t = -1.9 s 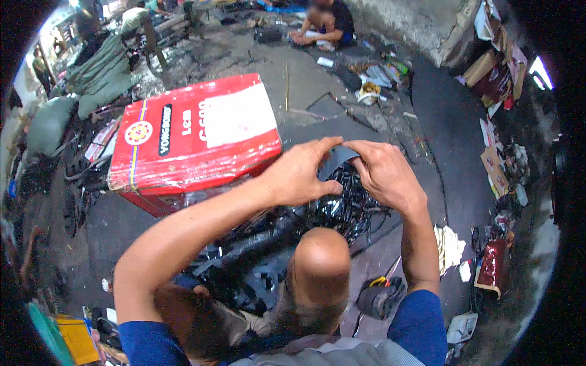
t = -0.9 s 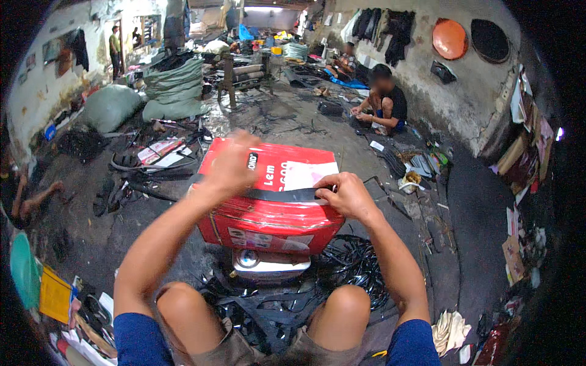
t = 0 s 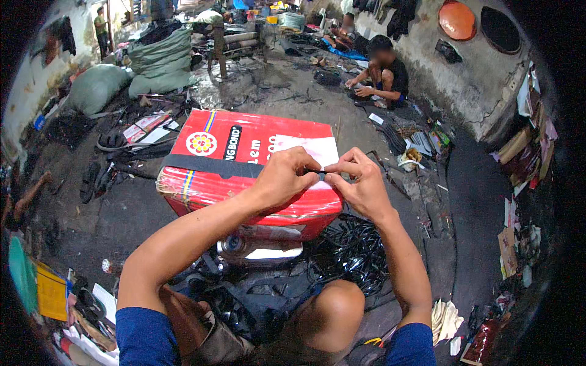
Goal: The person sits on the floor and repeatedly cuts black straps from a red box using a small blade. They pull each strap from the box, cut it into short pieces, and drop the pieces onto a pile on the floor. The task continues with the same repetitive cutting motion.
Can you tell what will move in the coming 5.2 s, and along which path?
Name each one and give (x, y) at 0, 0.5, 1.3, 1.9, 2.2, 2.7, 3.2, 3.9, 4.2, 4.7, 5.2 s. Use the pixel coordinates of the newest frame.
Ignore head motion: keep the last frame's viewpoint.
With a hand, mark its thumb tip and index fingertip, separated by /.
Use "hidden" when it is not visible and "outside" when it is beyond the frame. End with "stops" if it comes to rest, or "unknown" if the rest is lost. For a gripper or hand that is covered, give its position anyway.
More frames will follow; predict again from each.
black rubber strap: (233, 168) (234, 168) (243, 168) (239, 168) (238, 171) (320, 204) (325, 212) (368, 263) hidden hidden hidden
black rubber strap: hidden hidden hidden hidden hidden hidden hidden hidden (250, 299) (343, 251) (318, 225)
left hand: (317, 178)/(318, 170) (316, 175)/(316, 170) (331, 173)/(328, 172) (329, 171)/(328, 170) (328, 171)/(327, 170) (326, 171)/(326, 170) (326, 176)/(336, 173) (259, 285)/(259, 282) (257, 292)/(255, 286) (337, 253)/(333, 246) (307, 224)/(306, 222)
right hand: (332, 178)/(330, 170) (330, 177)/(332, 169) (339, 162)/(340, 175) (339, 144)/(340, 153) (331, 180)/(325, 186) (317, 237)/(317, 239) (325, 247)/(332, 245) (424, 242)/(424, 243) (402, 241)/(404, 240) (334, 261)/(323, 242) (338, 231)/(340, 224)

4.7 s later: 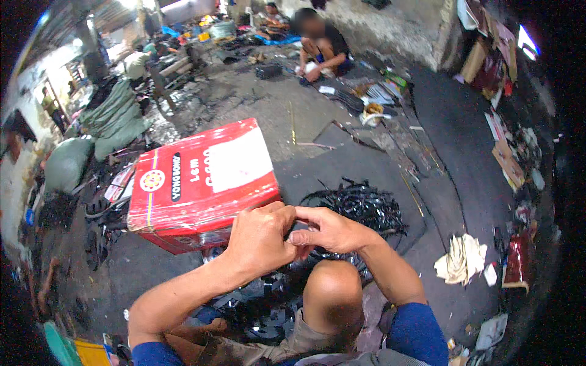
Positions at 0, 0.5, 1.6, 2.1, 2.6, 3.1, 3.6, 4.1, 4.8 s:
black rubber strap: (299, 229) (249, 213) (185, 188) (186, 186) (186, 185) (190, 185) (196, 184) (196, 183) (288, 191)
left hand: (292, 232)/(284, 227) (241, 216)/(248, 214) (256, 167)/(251, 162) (255, 171)/(254, 162) (254, 171)/(253, 163) (254, 163)/(253, 163) (269, 161)/(268, 160) (271, 157)/(271, 157) (263, 160)/(263, 159)
right hand: (289, 241)/(280, 226) (258, 213)/(265, 205) (261, 164)/(262, 157) (264, 167)/(264, 157) (266, 167)/(264, 157) (266, 161)/(267, 144) (278, 150)/(283, 160) (269, 128)/(281, 137) (309, 225)/(311, 231)

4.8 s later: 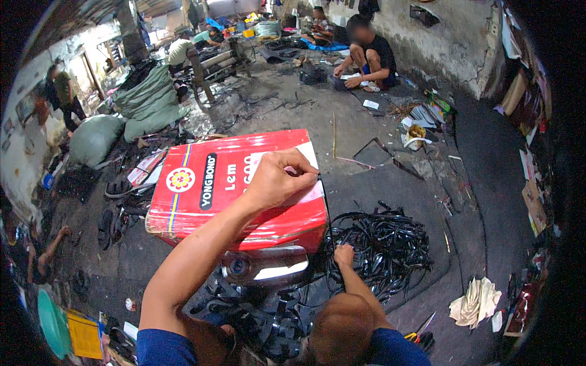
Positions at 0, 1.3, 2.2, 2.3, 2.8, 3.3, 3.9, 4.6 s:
black rubber strap: (327, 209) (362, 243) hidden hidden hidden hidden hidden hidden
black rubber strap: hidden hidden (320, 322) (310, 325) (235, 299) (216, 193) (219, 193) (221, 190)
left hand: (313, 176)/(312, 176) (329, 211)/(330, 191) (328, 311)/(316, 311) (310, 313)/(296, 312) (217, 322)/(211, 283) (150, 198)/(149, 206) (300, 183)/(297, 167) (302, 185)/(300, 176)
right hand: (338, 245)/(338, 250) (367, 260)/(370, 261) (348, 307)/(331, 267) (318, 330)/(287, 278) (314, 307)/(292, 292) (297, 187)/(303, 190) (308, 180)/(310, 166) (314, 184)/(313, 173)

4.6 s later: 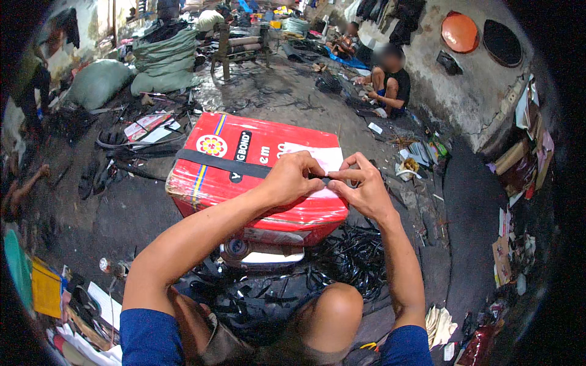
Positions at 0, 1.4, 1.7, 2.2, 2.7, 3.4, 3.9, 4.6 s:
black rubber strap: (243, 168) (251, 172) (248, 170) (252, 177) (328, 190) (326, 211) (356, 233) (334, 259)
left hand: (321, 183)/(320, 175) (337, 179)/(334, 177) (334, 179)/(332, 177) (335, 179)/(332, 179) (333, 180)/(332, 179) (334, 178)/(334, 179) (361, 204)/(359, 194) (262, 268)/(253, 278)
right hand: (334, 185)/(333, 175) (359, 166)/(353, 182) (341, 153)/(344, 161) (325, 200)/(322, 207) (321, 217)/(320, 224) (323, 242)/(324, 247) (364, 229)/(367, 236) (428, 225)/(428, 233)

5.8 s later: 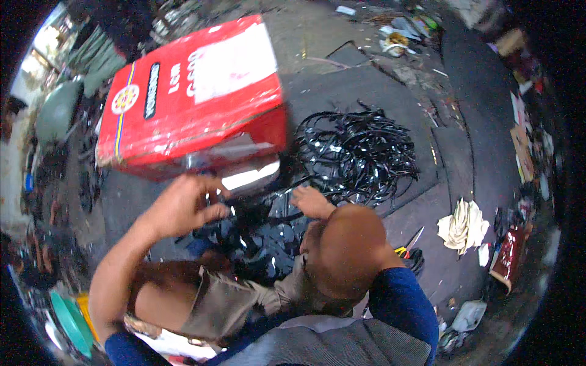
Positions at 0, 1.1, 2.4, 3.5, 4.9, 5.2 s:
black rubber strap: (291, 197) (158, 102) (163, 102) (174, 102) (286, 108) (292, 108)
left hand: (223, 214)/(223, 197) (93, 150)/(93, 149) (249, 74)/(248, 67) (262, 63)/(260, 64) (251, 68)/(249, 69) (258, 65)/(260, 62)
right hand: (301, 208)/(294, 202) (249, 65)/(250, 64) (263, 72)/(263, 61) (281, 52)/(290, 64) (306, 151)/(309, 155) (310, 150)/(313, 153)

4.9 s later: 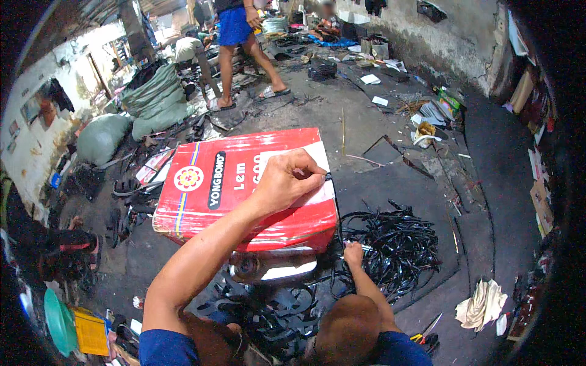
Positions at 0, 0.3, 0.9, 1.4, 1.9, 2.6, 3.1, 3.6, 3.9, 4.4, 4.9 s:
black rubber strap: (337, 206) (342, 206) (370, 226) (405, 266) hidden hidden hidden hidden hidden hidden hidden
black rubber strap: hidden hidden hidden hidden (328, 316) (184, 258) (238, 190) (234, 192) (231, 193) (234, 189) (236, 189)
left hand: (320, 175)/(318, 175) (326, 175)/(328, 172) (337, 194)/(341, 167) (337, 306)/(341, 283) (326, 331)/(324, 325) (133, 246)/(119, 221) (151, 187)/(149, 180) (317, 183)/(315, 175) (316, 185)/(315, 178) (317, 186)/(317, 177) (314, 179)/(313, 178)
right hand: (346, 244)/(347, 248) (350, 244)/(352, 247) (378, 251)/(379, 252) (462, 228)/(460, 230) (387, 278)/(383, 257) (301, 295)/(301, 286) (327, 181)/(322, 172) (329, 178)/(327, 169) (327, 187)/(332, 179) (333, 184)/(330, 173) (331, 175)/(327, 162)

